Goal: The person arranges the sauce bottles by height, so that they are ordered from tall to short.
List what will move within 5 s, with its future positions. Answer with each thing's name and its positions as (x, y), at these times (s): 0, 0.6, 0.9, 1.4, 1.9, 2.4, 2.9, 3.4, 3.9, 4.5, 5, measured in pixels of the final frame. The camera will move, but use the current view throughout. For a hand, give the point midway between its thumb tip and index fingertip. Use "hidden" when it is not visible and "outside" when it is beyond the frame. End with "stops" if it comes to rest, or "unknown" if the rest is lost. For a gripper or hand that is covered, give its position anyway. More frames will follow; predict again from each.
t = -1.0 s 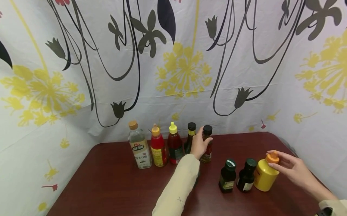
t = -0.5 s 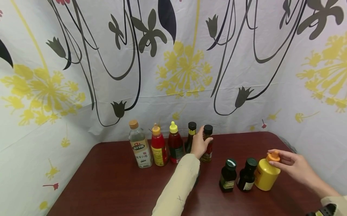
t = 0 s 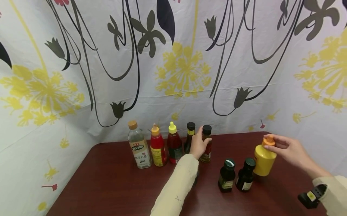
yellow squeeze bottle with orange cap: (265, 158) (241, 141) (231, 143) (224, 147) (222, 148) (222, 148) (224, 145) stops
small dark bottle with shiny green cap and green label: (227, 176) (227, 176) (227, 176) (227, 176) (227, 176) (227, 176) (227, 176) (227, 176) (228, 175) (227, 175) (229, 165)
left hand: (211, 131) (212, 132) (211, 132) (211, 131) (211, 132) (211, 131) (212, 128) (222, 142) (236, 163) (236, 164) (239, 154)
right hand: (266, 142) (244, 125) (232, 128) (227, 135) (224, 135) (227, 132) (239, 134) (253, 153) (250, 162) stops

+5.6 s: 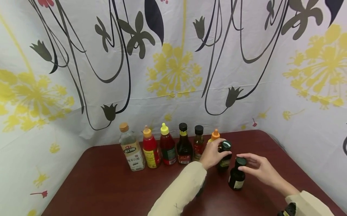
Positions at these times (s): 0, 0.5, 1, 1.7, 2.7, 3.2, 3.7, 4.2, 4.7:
small dark bottle with shiny green cap and green label: (224, 156) (230, 150) (231, 154) (232, 150) stops
small dark bottle with dark green cap and white label: (237, 175) (237, 175) (237, 175) (237, 175) (237, 174) (248, 166) (250, 154) (245, 151) (242, 149)
left hand: (233, 147) (239, 144) (239, 146) (239, 142) (236, 140) stops
right hand: (242, 161) (242, 161) (242, 161) (242, 161) (242, 161) (253, 150) (254, 139) (249, 136) (247, 135)

